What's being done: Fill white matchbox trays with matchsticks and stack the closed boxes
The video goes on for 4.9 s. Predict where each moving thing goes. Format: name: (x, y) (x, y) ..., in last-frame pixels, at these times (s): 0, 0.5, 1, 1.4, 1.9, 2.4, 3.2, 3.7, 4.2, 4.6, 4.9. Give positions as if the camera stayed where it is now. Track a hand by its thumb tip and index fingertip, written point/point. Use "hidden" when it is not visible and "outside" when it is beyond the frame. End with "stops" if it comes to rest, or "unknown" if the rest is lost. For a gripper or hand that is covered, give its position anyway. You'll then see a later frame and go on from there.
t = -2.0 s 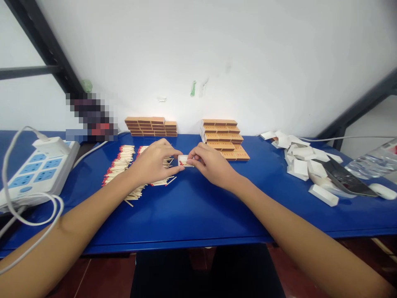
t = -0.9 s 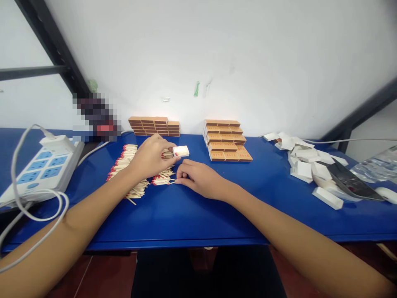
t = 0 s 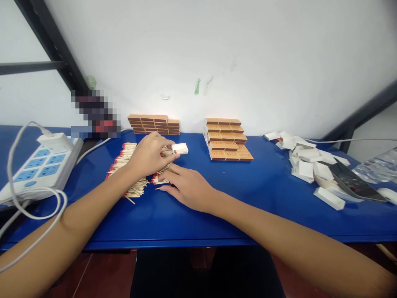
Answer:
white matchbox tray: (180, 149) (180, 149) (187, 160) (186, 159) (179, 145) (180, 148) (186, 157) (189, 162) (183, 154) stops
small bunch of matchsticks: (159, 187) (163, 188) (188, 158) hidden hidden hidden hidden hidden hidden hidden hidden
small bunch of matchsticks: hidden hidden hidden hidden (159, 182) (164, 189) (187, 156) (188, 162) hidden hidden hidden
small bunch of matchsticks: hidden hidden hidden hidden hidden hidden (173, 191) (173, 191) (173, 191) (171, 192) (180, 173)
left hand: (178, 155)/(176, 147) (178, 156)/(176, 147) (185, 166)/(185, 155) (186, 166)/(186, 156) (177, 151)/(174, 143) (178, 154)/(176, 145) (184, 165)/(184, 154) (187, 170)/(188, 158) (181, 159)/(180, 151) stops
right hand: (162, 187)/(161, 184) (164, 187)/(170, 186) (191, 156)/(192, 158) (190, 157)/(189, 158) (163, 186)/(163, 182) (168, 187)/(173, 186) (194, 159)/(195, 160) (194, 160)/(194, 162) (173, 198)/(177, 187) (173, 191)/(176, 190) (184, 172)/(186, 172)

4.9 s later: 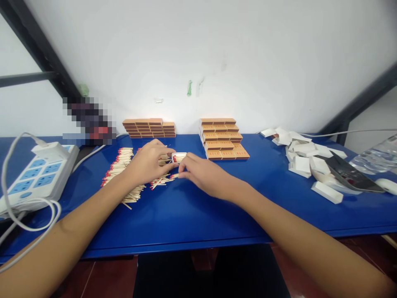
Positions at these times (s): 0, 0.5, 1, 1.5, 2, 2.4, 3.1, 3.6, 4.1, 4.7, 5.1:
white matchbox tray: (179, 157) (185, 163) (184, 161) (171, 146) (173, 150) (174, 151) (183, 162) (183, 161) (185, 162) (177, 153) (174, 149)
small bunch of matchsticks: (176, 175) (185, 161) hidden hidden hidden hidden hidden hidden hidden hidden hidden
small bunch of matchsticks: hidden hidden hidden (158, 182) (157, 186) (162, 186) (183, 161) hidden hidden hidden hidden
left hand: (177, 163)/(177, 155) (185, 171)/(183, 159) (183, 168)/(182, 157) (171, 153)/(168, 145) (172, 155)/(169, 146) (172, 156)/(170, 147) (183, 169)/(181, 157) (182, 168)/(181, 158) (184, 168)/(183, 158) (177, 158)/(174, 151) (173, 155)/(170, 147)
right hand: (180, 174)/(182, 174) (187, 159)/(189, 160) (192, 156)/(191, 158) (169, 178)/(169, 176) (163, 187)/(164, 185) (167, 183)/(170, 182) (187, 159)/(188, 158) (195, 157)/(198, 162) (188, 159)/(191, 161) (175, 171)/(178, 171) (164, 189)/(166, 187)

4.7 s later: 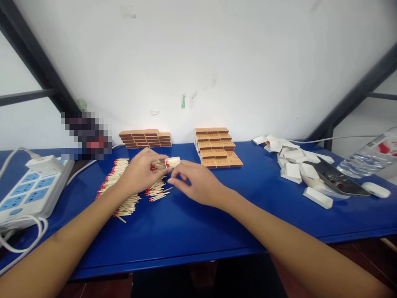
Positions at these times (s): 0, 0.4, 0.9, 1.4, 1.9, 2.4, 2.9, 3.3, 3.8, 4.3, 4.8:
white matchbox tray: (172, 163) (170, 159) (171, 161) (176, 168) (178, 171) (175, 167) (172, 162) (172, 163) (173, 164) (177, 169) (180, 173)
small bunch of matchsticks: (159, 195) (154, 199) (161, 197) (177, 168) (178, 169) hidden hidden hidden hidden hidden hidden
small bunch of matchsticks: hidden hidden hidden (163, 198) (163, 198) (163, 198) (163, 198) (161, 202) (163, 203) (177, 170) (180, 170)
left hand: (173, 169)/(170, 161) (169, 165)/(166, 157) (169, 167)/(167, 158) (175, 175)/(174, 165) (178, 178)/(176, 166) (175, 172)/(173, 163) (171, 169)/(169, 160) (171, 169)/(169, 159) (172, 170)/(170, 161) (176, 175)/(174, 164) (180, 180)/(178, 167)
right hand: (170, 181)/(174, 181) (160, 200)/(162, 198) (167, 194)/(170, 194) (181, 168)/(183, 170) (182, 168)/(181, 171) (177, 174)/(180, 176) (171, 192)/(175, 193) (166, 200)/(168, 200) (167, 200)/(171, 200) (182, 169)/(184, 172) (185, 168)/(185, 170)

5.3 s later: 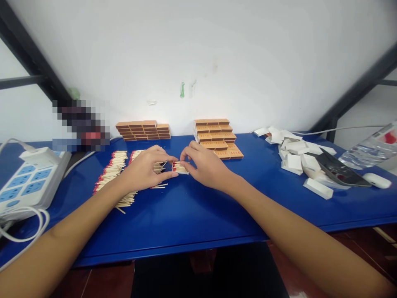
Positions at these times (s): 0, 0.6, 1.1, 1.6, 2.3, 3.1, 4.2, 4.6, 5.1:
white matchbox tray: (180, 167) (178, 166) (179, 167) (173, 157) (169, 153) (171, 155) (178, 164) stops
small bunch of matchsticks: hidden hidden hidden (159, 186) (155, 191) (159, 189) (178, 162) hidden hidden
left hand: (180, 175)/(180, 162) (179, 174)/(179, 162) (179, 174)/(179, 164) (173, 163)/(171, 154) (167, 158)/(166, 151) (169, 160)/(167, 151) (177, 171)/(176, 158) stops
right hand: (184, 161)/(183, 162) (180, 164)/(181, 166) (180, 165)/(181, 167) (173, 171)/(174, 172) (156, 190)/(156, 184) (164, 187)/(168, 186) (184, 162)/(186, 164) (180, 163)/(181, 165) (180, 163)/(184, 165)

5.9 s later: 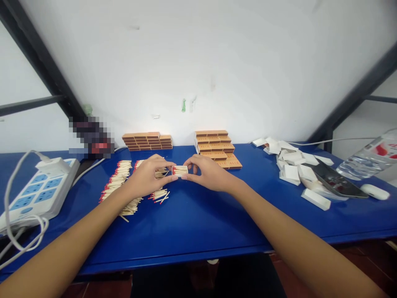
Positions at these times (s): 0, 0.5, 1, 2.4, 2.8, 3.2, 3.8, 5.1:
white matchbox tray: (180, 171) (186, 169) (190, 163) (197, 155) (195, 157) (197, 161) (194, 159) hidden
orange matchbox sleeve: (166, 137) (166, 135) (168, 134) (180, 158) (180, 158) (182, 162) (185, 161) (234, 154)
left hand: (179, 179)/(178, 168) (169, 141)/(168, 141) (170, 136)/(169, 139) (184, 165)/(181, 154) (185, 165)/(183, 155) (186, 167)/(184, 158) (187, 169)/(185, 157) (185, 167)/(183, 164)
right hand: (183, 177)/(184, 170) (188, 174)/(193, 169) (192, 166)/(198, 164) (197, 160)/(204, 158) (197, 165)/(201, 160) (201, 169)/(203, 164) (192, 166)/(193, 160) (235, 160)/(238, 158)

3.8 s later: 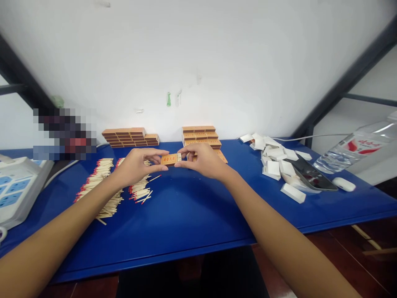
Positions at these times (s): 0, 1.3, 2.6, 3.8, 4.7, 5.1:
orange matchbox sleeve: (169, 159) (220, 151) stops
white matchbox tray: (271, 172) (271, 172) (271, 172) (271, 172) (240, 185) (235, 187)
white matchbox tray: hidden hidden hidden (277, 167) (245, 176) (236, 179)
left hand: (170, 167)/(169, 154) (168, 165)/(167, 162) (151, 160)/(150, 157) (155, 162)/(152, 160) stops
right hand: (175, 164)/(177, 157) (221, 157)/(224, 155) (271, 163)/(283, 161) (286, 171)/(278, 166) (238, 183)/(235, 169) (258, 158)/(261, 151)

